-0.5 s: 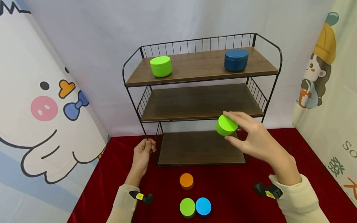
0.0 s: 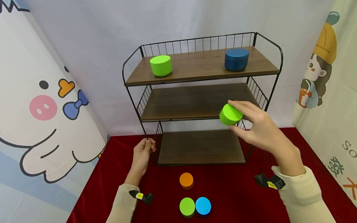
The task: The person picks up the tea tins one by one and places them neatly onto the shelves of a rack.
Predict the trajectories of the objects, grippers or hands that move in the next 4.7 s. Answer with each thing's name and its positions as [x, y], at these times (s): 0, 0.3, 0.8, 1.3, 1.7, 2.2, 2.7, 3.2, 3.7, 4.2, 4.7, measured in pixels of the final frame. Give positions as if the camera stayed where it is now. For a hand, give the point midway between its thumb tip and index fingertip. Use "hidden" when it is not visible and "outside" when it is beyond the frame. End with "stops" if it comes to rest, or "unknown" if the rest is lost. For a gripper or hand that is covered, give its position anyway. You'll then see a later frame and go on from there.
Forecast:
medium green round tea tin: [231, 115] [233, 110] [234, 105] stops
right hand: [224, 116] [226, 111] [228, 106] [229, 104] [231, 102] [229, 103] [229, 103] [230, 105] [230, 119] [211, 146] [202, 164]

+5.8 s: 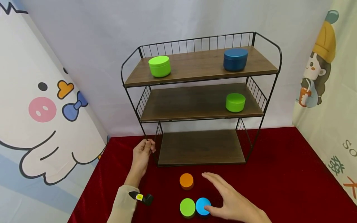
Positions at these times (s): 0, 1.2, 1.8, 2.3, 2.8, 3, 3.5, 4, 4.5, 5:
small blue round tea tin: [203, 208] [203, 208] [203, 208] [203, 208] [203, 208] [203, 208] [203, 207] [205, 202] [204, 190] [201, 181]
right hand: [199, 185] [198, 197] [198, 200] [196, 201] [196, 202] [196, 203] [196, 202] [198, 196] [198, 186] [195, 178]

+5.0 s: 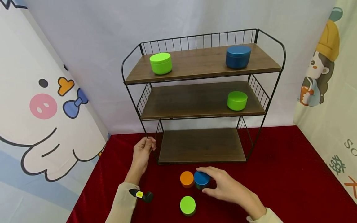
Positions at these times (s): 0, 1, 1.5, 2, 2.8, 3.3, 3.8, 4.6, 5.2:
small blue round tea tin: [202, 180] [197, 159] [194, 145] [186, 135] [173, 119] [171, 110] [171, 107] [166, 104] [163, 105]
right hand: [195, 176] [192, 157] [189, 143] [181, 135] [170, 120] [168, 111] [167, 107] [162, 104] [160, 105]

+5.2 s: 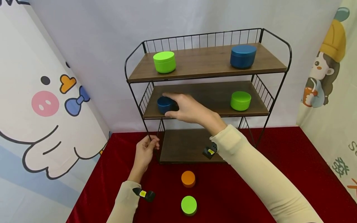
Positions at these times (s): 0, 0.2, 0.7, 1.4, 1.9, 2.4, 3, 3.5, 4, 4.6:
right hand: [162, 105] [163, 105] [163, 104] [172, 107] [181, 115] [185, 134] [188, 158] [185, 178] [186, 189] [187, 196]

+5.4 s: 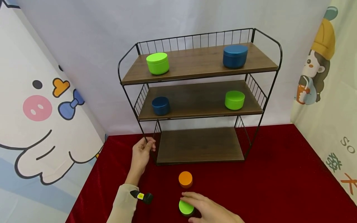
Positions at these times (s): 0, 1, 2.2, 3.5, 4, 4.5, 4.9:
small green round tea tin: [186, 208] [186, 207] [188, 208] [201, 197] [204, 191] [209, 183] [213, 176]
right hand: [181, 203] [181, 202] [183, 203] [195, 192] [199, 186] [203, 178] [206, 172]

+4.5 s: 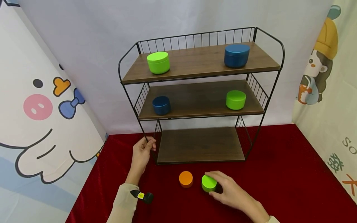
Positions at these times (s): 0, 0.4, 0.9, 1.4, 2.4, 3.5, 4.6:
small green round tea tin: [209, 183] [213, 176] [216, 169] [218, 163] [223, 154] [229, 152] [229, 151]
right hand: [203, 178] [207, 172] [210, 166] [212, 160] [217, 151] [223, 149] [223, 148]

